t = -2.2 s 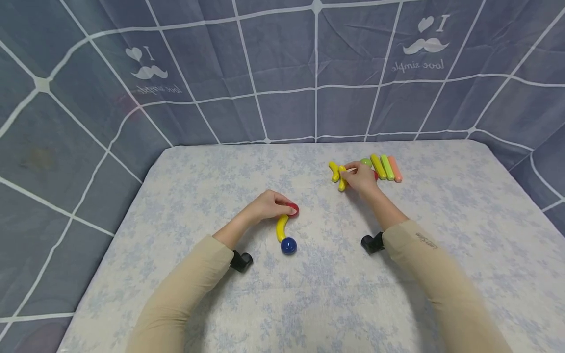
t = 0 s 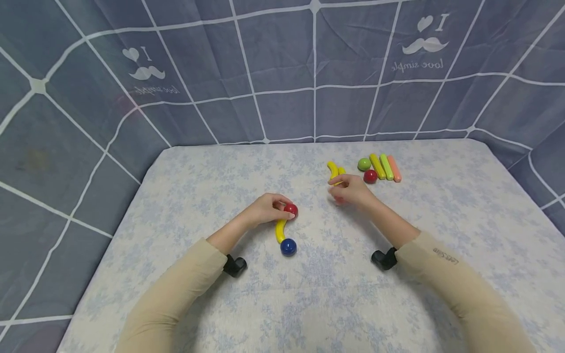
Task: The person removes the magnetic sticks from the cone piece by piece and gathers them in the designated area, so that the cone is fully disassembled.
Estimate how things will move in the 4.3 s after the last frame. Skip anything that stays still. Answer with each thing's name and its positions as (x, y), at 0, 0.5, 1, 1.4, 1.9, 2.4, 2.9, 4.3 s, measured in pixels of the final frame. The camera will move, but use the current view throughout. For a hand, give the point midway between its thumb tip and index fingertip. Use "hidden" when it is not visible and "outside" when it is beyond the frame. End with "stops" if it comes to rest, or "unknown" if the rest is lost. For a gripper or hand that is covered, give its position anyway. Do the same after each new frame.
left hand: (290, 213) (286, 213) (284, 213) (283, 215) (284, 219) stops
right hand: (326, 187) (299, 204) (281, 209) (281, 211) (282, 210) (284, 210) (285, 209) (286, 205)

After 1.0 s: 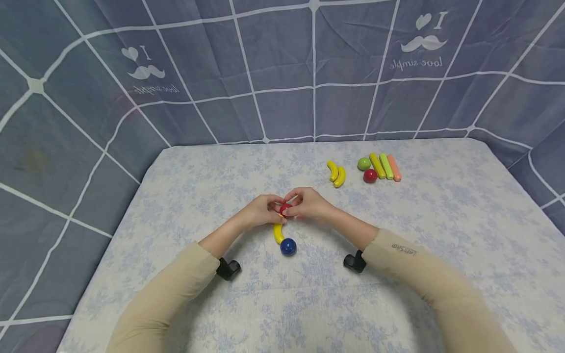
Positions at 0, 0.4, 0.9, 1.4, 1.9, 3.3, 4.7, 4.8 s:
red magnetic ball: (286, 210) (286, 208) (287, 208) (289, 208) (289, 208) (289, 208) (330, 189) (334, 188)
right hand: (281, 208) (281, 210) (282, 209) (284, 209) (285, 208) (286, 204) (326, 187) (330, 187)

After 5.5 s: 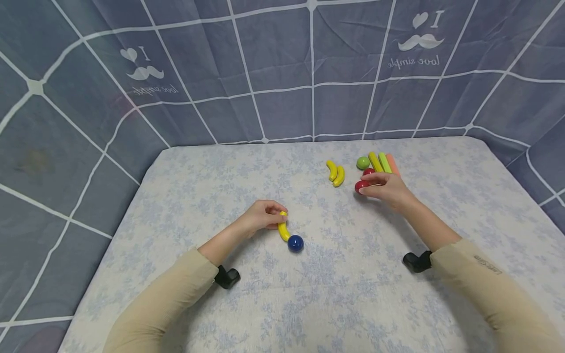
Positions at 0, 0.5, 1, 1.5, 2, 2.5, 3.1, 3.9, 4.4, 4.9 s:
red magnetic ball: (361, 187) (375, 187) (376, 185) (375, 185) (374, 185) (374, 188) stops
right hand: (358, 185) (372, 185) (373, 184) (373, 183) (373, 183) (374, 183) (373, 181) (361, 182) (328, 205) (303, 222)

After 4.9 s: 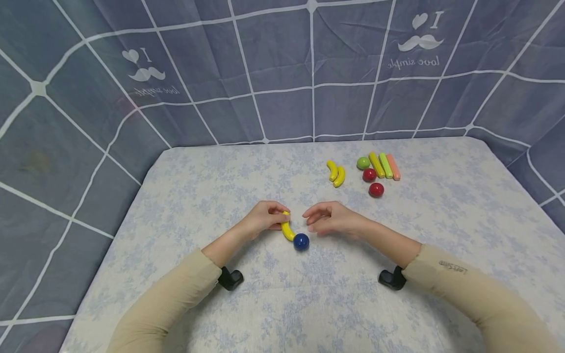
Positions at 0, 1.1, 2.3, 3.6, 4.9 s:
curved yellow magnetic stick: (285, 227) (287, 214) (285, 202) (277, 199) (297, 194)
blue magnetic ball: (301, 241) (306, 221) (303, 212) (318, 219) (382, 206)
left hand: (288, 216) (283, 203) (282, 196) (278, 193) (296, 186)
right hand: (303, 223) (301, 217) (301, 208) (314, 216) (379, 203)

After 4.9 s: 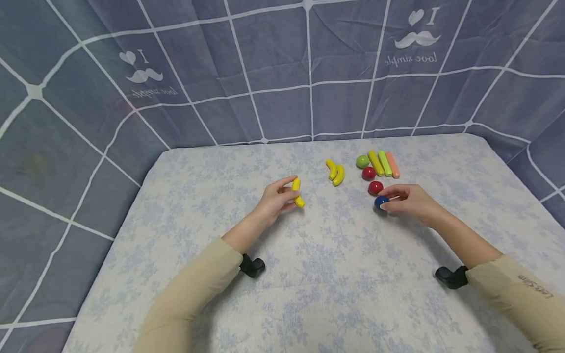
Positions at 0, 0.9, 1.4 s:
curved yellow magnetic stick: (296, 193) (318, 182) (322, 181)
left hand: (296, 184) (318, 175) (320, 175)

